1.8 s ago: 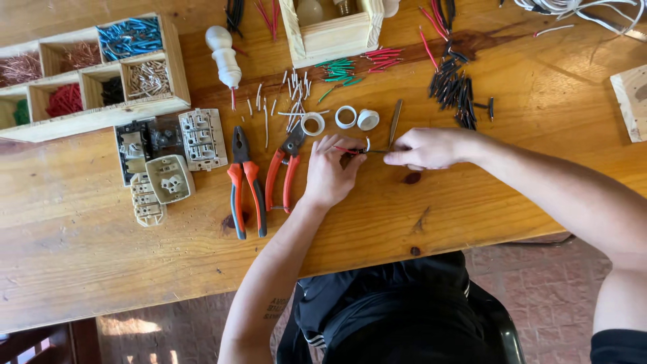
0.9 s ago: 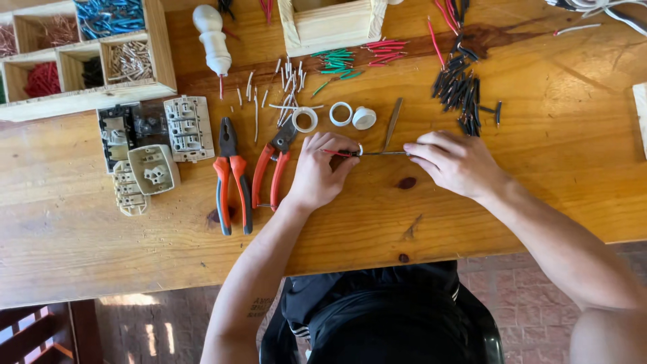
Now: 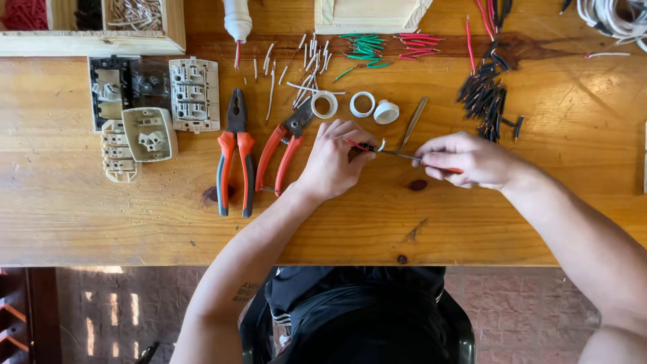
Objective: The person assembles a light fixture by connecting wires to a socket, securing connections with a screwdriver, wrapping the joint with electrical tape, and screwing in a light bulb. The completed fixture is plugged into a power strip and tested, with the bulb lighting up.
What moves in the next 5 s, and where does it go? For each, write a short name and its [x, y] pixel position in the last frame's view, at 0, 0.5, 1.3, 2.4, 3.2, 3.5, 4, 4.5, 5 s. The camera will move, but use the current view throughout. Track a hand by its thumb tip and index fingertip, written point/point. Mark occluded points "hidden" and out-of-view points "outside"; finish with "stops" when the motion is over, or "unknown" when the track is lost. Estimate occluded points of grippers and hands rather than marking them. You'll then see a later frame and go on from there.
red-handled screwdriver: [425, 162] [404, 160] [449, 132] [465, 117] stops
metal socket core with red and white wires: [367, 148] [364, 147] [346, 149] [353, 162] [358, 137] [360, 142] [360, 144] [357, 144] [355, 140]
white socket end cap: [386, 112] [386, 112] [386, 112] [410, 111] [411, 100] [400, 109] [388, 112] [388, 115] [379, 118]
left hand: [374, 158]/[372, 145] [371, 157]/[372, 145] [355, 155]/[359, 143] [343, 129]/[375, 151] [370, 132]/[366, 129] [377, 134]/[374, 130] [372, 133]/[367, 137] [367, 131]/[355, 149] [367, 131]/[354, 152]
right hand: [428, 161]/[413, 169] [410, 156]/[412, 154] [435, 128]/[440, 120] [423, 116]/[419, 102] [428, 98]/[420, 89] [417, 107]/[404, 99] [398, 119]/[392, 102] [400, 116]/[392, 102] [386, 128]/[386, 108]

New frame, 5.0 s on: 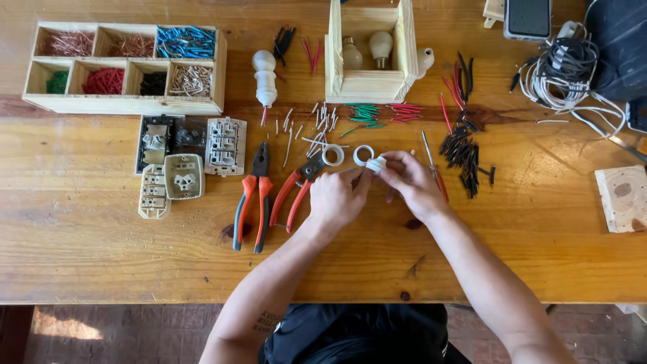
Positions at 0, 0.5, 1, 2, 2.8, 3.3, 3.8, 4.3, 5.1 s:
metal socket core with red and white wires: [358, 180] [358, 179] [370, 172] [378, 173] [382, 172] [376, 175] stops
white socket end cap: [376, 165] [379, 167] [390, 160] [386, 165] [386, 164] [384, 166] [384, 167] [385, 170] [390, 170]
left hand: [368, 172]/[356, 190] [370, 173]/[370, 172] [378, 182]/[370, 160] [387, 183]/[370, 166] [390, 183]/[378, 167] [386, 181]/[372, 165] stops
right hand: [382, 172]/[381, 156] [382, 177]/[381, 159] [400, 167]/[392, 154] [393, 175]/[390, 159] [397, 173]/[388, 157] [391, 178]/[385, 157] [389, 179]/[385, 155] stops

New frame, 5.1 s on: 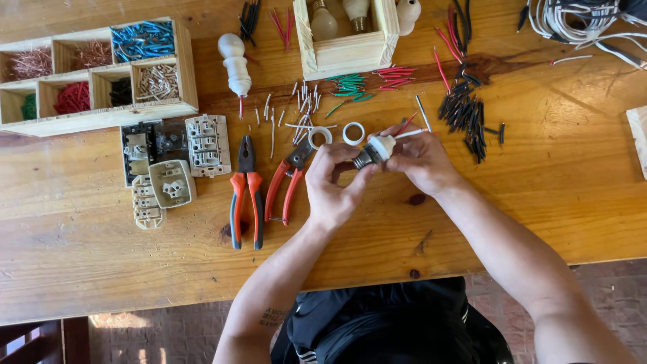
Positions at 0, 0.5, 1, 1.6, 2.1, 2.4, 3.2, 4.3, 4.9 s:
left hand: [375, 166]/[357, 150] [376, 165]/[359, 150] [376, 167]/[360, 151] [375, 164]/[361, 143] [373, 163]/[363, 141] [368, 159]/[362, 135] [381, 166]/[375, 146] [367, 162]/[365, 144] [382, 177]/[370, 141]
right hand: [383, 162]/[381, 132] [383, 161]/[380, 132] [385, 165]/[384, 139] [382, 159]/[381, 133] [378, 168]/[380, 138] [372, 164]/[379, 137] [395, 137]/[394, 144] [385, 153]/[378, 137] [392, 164]/[378, 151]

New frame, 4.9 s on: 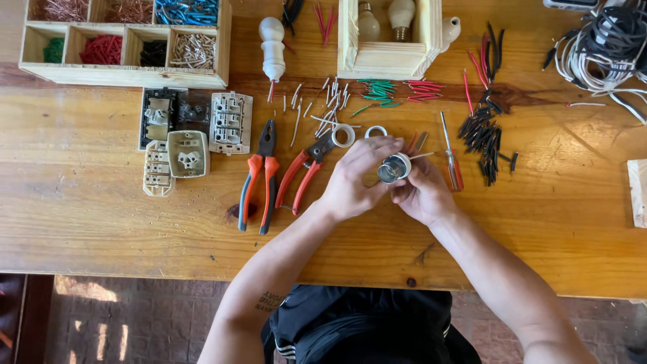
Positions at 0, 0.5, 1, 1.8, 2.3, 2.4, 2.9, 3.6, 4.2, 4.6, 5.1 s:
metal socket core with red and white wires: [391, 170] [325, 121] [393, 152] [413, 160] [409, 159] [409, 159] [406, 162] hidden hidden hidden [404, 161]
white socket end cap: [401, 165] [326, 126] [378, 156] [390, 159] [388, 160] [388, 161] [385, 163] [384, 164] stops
white threaded socket ring: [376, 134] [375, 137] [418, 149] [398, 161] [396, 161] stops
left hand: [406, 181]/[402, 145] [342, 139]/[325, 97] [388, 170]/[384, 140] [388, 168]/[397, 148] [389, 170]/[396, 148] [389, 170]/[395, 148] [388, 173]/[390, 150] [386, 173]/[391, 151] [383, 171]/[389, 151] stops
right hand: [411, 172]/[398, 159] [371, 150]/[375, 132] [414, 166]/[421, 133] [395, 171]/[403, 145] [398, 163]/[401, 146] [399, 160]/[401, 151] [395, 170]/[399, 148] [403, 160]/[404, 163] [396, 165]/[397, 161] [399, 159]/[399, 161] [393, 174]/[394, 142]

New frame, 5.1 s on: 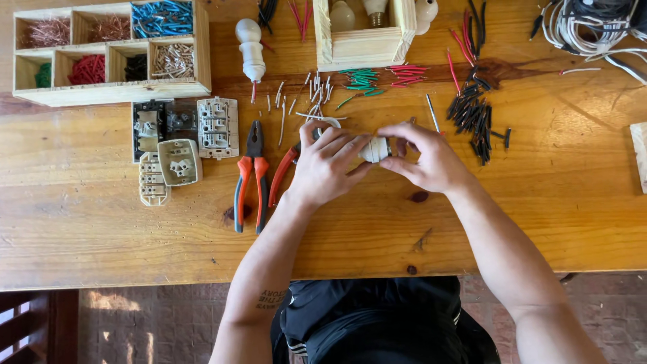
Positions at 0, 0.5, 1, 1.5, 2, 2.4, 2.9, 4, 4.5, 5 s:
metal socket core with red and white wires: [388, 148] hidden hidden hidden [388, 149] [331, 117] [364, 142] hidden hidden hidden
white socket end cap: [365, 151] [368, 150] [370, 154] [368, 152] [370, 152] [317, 126] [347, 146] [364, 153] stops
white threaded socket ring: [379, 149] [380, 147] [382, 152] [379, 150] [380, 150] [326, 120] [358, 144] [374, 152] stops
white flared socket collar: [329, 124] [329, 124] [329, 124] [329, 124] [329, 124] [349, 125] [380, 126] [386, 151] stops
left hand: [369, 158]/[368, 137] [370, 156]/[372, 137] [379, 161]/[375, 140] [375, 159]/[371, 137] [380, 161]/[374, 139] [332, 137]/[314, 108] [360, 157]/[352, 126] [366, 164]/[366, 139] stops
right hand: [378, 162]/[377, 130] [376, 161]/[380, 134] [379, 154]/[378, 140] [381, 158]/[381, 141] [396, 136]/[386, 161] [341, 147]/[342, 115] [371, 146]/[373, 112] [387, 159]/[380, 135] [411, 132]/[387, 137] [386, 163]/[384, 128]

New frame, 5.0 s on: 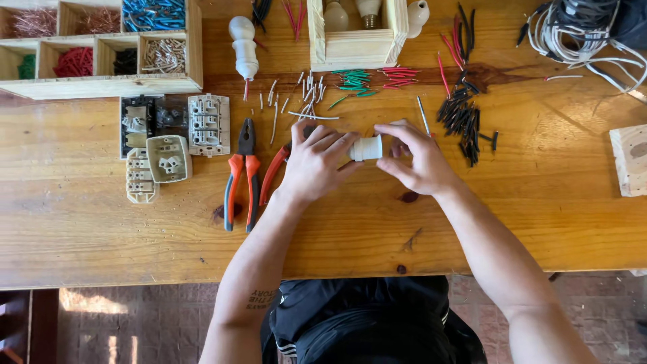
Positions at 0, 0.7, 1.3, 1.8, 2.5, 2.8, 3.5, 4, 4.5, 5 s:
metal socket core with red and white wires: hidden hidden hidden hidden [391, 180] [402, 181] [387, 136] [337, 135] [353, 121] [348, 99]
white socket end cap: [356, 150] [354, 148] [359, 150] [354, 149] [385, 199] [395, 199] [381, 152] hidden hidden hidden
white threaded socket ring: [365, 149] [363, 147] [368, 150] [363, 147] [387, 191] [398, 193] [384, 147] [335, 141] [352, 127] [341, 104]
white flared socket collar: [375, 148] [376, 146] [380, 151] [376, 146] [394, 183] [405, 183] [389, 131] [337, 126] [355, 108] [349, 84]
white light bulb: [336, 17] [336, 17] [336, 17] [336, 17] [336, 17] [336, 17] [336, 17] [336, 17] [361, 18] [412, 20]
left hand: [358, 162]/[357, 135] [361, 162]/[358, 133] [365, 161]/[364, 133] [362, 163]/[354, 139] [398, 211]/[392, 186] [403, 211]/[393, 178] [396, 160]/[383, 118] [356, 155]/[334, 129] [371, 139]/[347, 108] [362, 118]/[339, 79]
right hand: [377, 162]/[376, 127] [379, 164]/[381, 126] [374, 166]/[380, 132] [382, 171]/[387, 124] [382, 210]/[395, 197] [386, 212]/[397, 180] [372, 168]/[386, 147] outside [367, 22]/[363, 7] outside

